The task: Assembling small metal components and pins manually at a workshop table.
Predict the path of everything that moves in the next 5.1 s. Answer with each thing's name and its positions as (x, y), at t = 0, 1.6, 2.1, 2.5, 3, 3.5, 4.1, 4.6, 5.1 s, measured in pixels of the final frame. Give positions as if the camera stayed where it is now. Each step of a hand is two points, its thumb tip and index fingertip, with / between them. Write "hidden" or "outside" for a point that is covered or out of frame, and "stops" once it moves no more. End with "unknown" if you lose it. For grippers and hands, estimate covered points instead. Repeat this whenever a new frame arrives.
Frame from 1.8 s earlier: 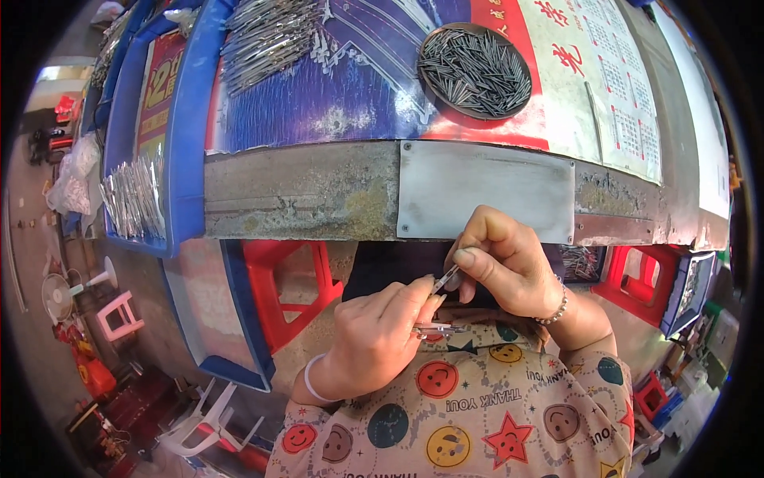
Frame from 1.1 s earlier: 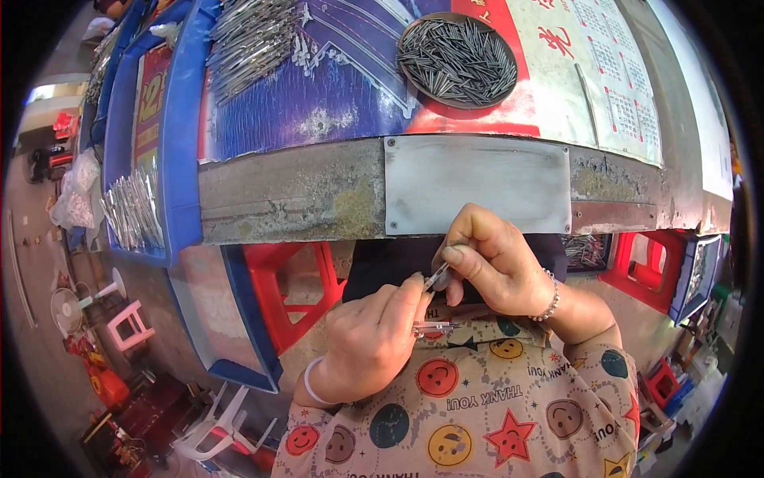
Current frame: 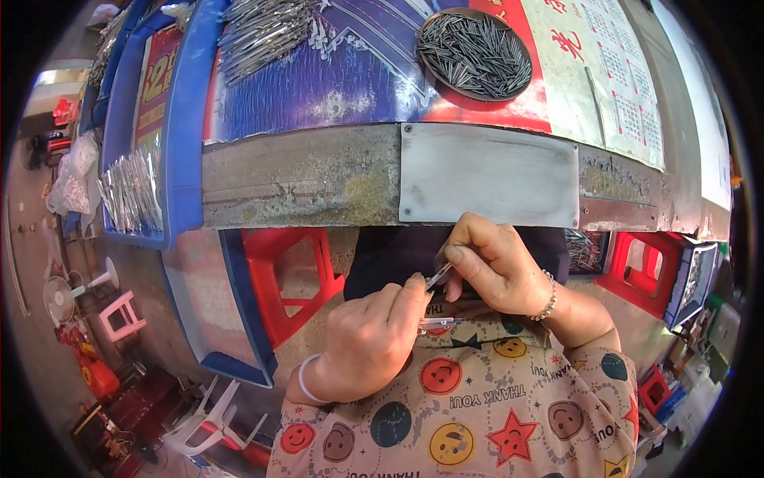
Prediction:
bunch of slim silver metal components: (433, 323) (434, 228) outside outside outside outside stops
left hand: (424, 303)/(418, 277) (419, 212)/(417, 197) outside outside outside outside unknown
right hand: (449, 253)/(455, 261) (582, 172)/(575, 166) (560, 186)/(565, 179) (558, 192)/(566, 181) (559, 190)/(565, 179) (563, 185)/(567, 180) (574, 162)/(572, 159) (576, 153)/(574, 150) (577, 153)/(576, 151)

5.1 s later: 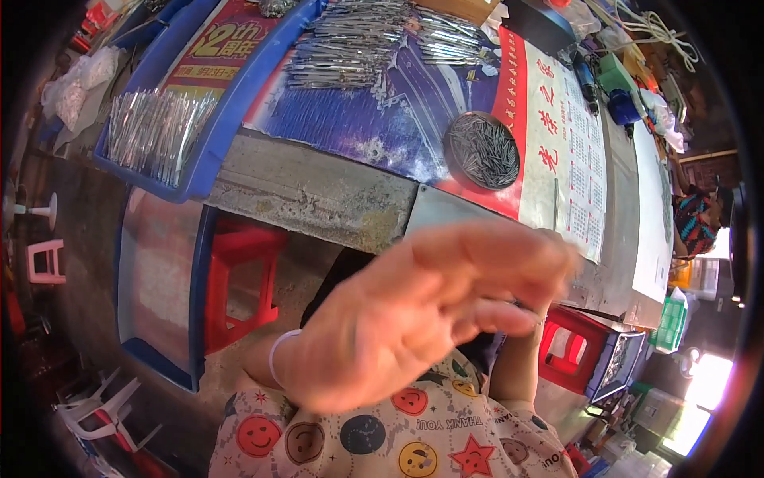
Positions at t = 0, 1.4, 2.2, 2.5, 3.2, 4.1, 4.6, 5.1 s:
slim silver metal component: hidden hidden (281, 234) (360, 276) (379, 291) (378, 283) (377, 277) (387, 292)
left hand: (300, 330)/(522, 239) (183, 145)/(176, 134) (274, 242)/(280, 230) (352, 296)/(360, 276) (388, 305)/(402, 301) (408, 295)/(416, 278) (393, 300)/(410, 281) (396, 305)/(415, 284)
right hand: (533, 237)/(532, 235) (528, 238)/(527, 238) (508, 175)/(516, 158) (495, 163)/(498, 153) (489, 156)/(491, 147) (507, 178)/(511, 160) (478, 259)/(483, 239) (450, 273)/(453, 255)

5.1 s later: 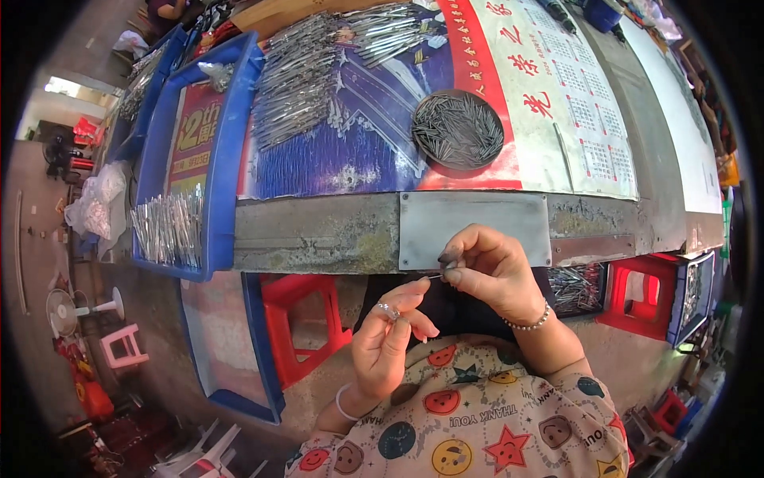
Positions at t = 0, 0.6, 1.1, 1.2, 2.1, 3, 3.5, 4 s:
slim silver metal component: (389, 312) (416, 304) (426, 318) (427, 317) (430, 332) (434, 338) (435, 327) (434, 330)
small dark pin: (434, 277) (436, 291) (434, 305) (433, 306) (436, 320) (438, 328) stops
left hand: (401, 322)/(417, 297) (416, 319)/(431, 295) (426, 327)/(432, 307) (425, 328)/(432, 310) (425, 338)/(440, 333) (431, 344)/(437, 341) (424, 331)/(422, 312) (420, 335)/(419, 314)
right hand: (450, 277)/(448, 258) (451, 284)/(444, 270) (444, 287)/(448, 285) (441, 290)/(448, 289) (438, 305)/(449, 304) (445, 307)/(452, 309) (444, 305)/(450, 309) (440, 313)/(454, 313)

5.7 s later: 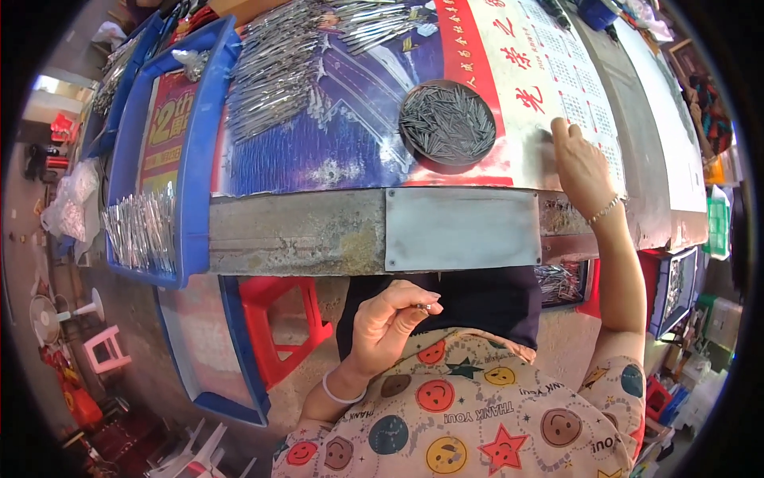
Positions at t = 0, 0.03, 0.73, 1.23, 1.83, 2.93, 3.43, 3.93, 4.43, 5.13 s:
slim silver metal component: (424, 307) (426, 308) (455, 305) (452, 307) (449, 306) stops
thin pointed metal tool: (563, 114) (563, 114) (521, 250) (513, 255) (509, 260) (510, 259) (508, 256) (508, 257) (506, 256) (508, 288)
left hand: (425, 311)/(433, 299) (426, 311)/(434, 299) (450, 313)/(457, 300) (447, 315)/(454, 300) (445, 314)/(452, 299) (443, 313)/(450, 298) (441, 311)/(450, 295) (441, 309)/(450, 295) (439, 312)/(451, 298) (443, 309)/(445, 292)
right hand: (571, 147)/(566, 132) (572, 144)/(567, 131) (518, 260)/(511, 254) (505, 263)/(500, 257) (501, 269)/(500, 263) (498, 272)/(496, 263) (497, 271)/(494, 262) (495, 271)/(493, 262) (494, 268)/(492, 257) (472, 305)/(474, 291)

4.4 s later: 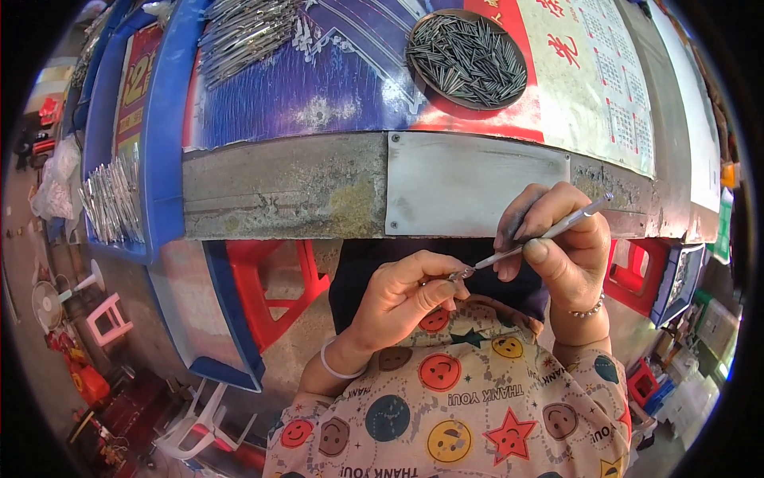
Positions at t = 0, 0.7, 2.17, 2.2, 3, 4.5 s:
slim silver metal component: (458, 275) (456, 272) (417, 265) (417, 266) (424, 269) (411, 256)
thin pointed metal tool: (543, 234) (540, 273) hidden hidden (596, 85) (596, 85)
left hand: (448, 286)/(463, 269) (452, 281)/(456, 261) (416, 272)/(425, 253) (416, 273)/(426, 254) (421, 280)/(428, 257) (407, 267)/(416, 246)
right hand: (526, 246)/(525, 232) (492, 287)/(497, 270) (546, 84)/(548, 67) (529, 88)/(529, 69) (491, 52)/(490, 46) (491, 199)/(489, 195)

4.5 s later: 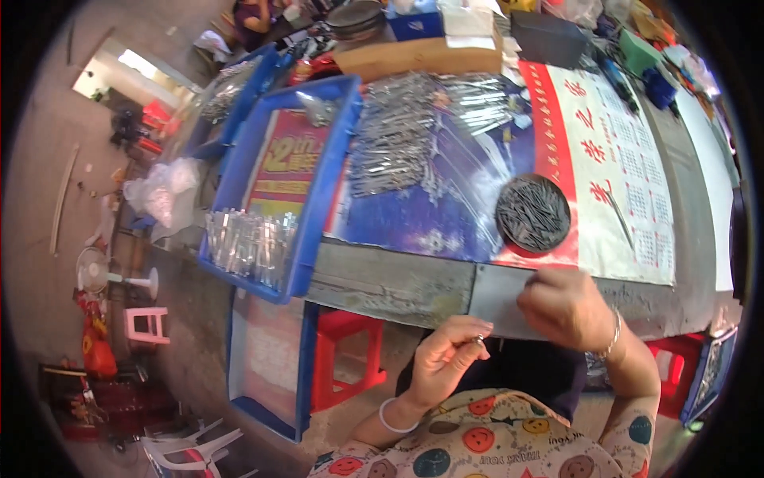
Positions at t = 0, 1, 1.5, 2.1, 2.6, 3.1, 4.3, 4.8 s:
slim silver metal component: (479, 341) (490, 356) (490, 355) (490, 360) (488, 363) (495, 355) (497, 355) (501, 350)
small dark pin: hidden (509, 348) (497, 348) (497, 354) (495, 357) (504, 351) (504, 350) (509, 346)
left hand: (475, 348)/(483, 334) (484, 366)/(494, 349) (484, 366)/(491, 351) (483, 368)/(491, 354) (485, 370)/(491, 361) (488, 362)/(489, 349) (485, 363)/(490, 349) (486, 360)/(494, 344)
right hand: (534, 308)/(532, 305) (529, 322)/(530, 317) (517, 337)/(516, 331) (508, 338)/(508, 339) (500, 353)/(508, 351) (511, 345)/(513, 348) (509, 345)/(509, 350) (516, 343)/(513, 343)

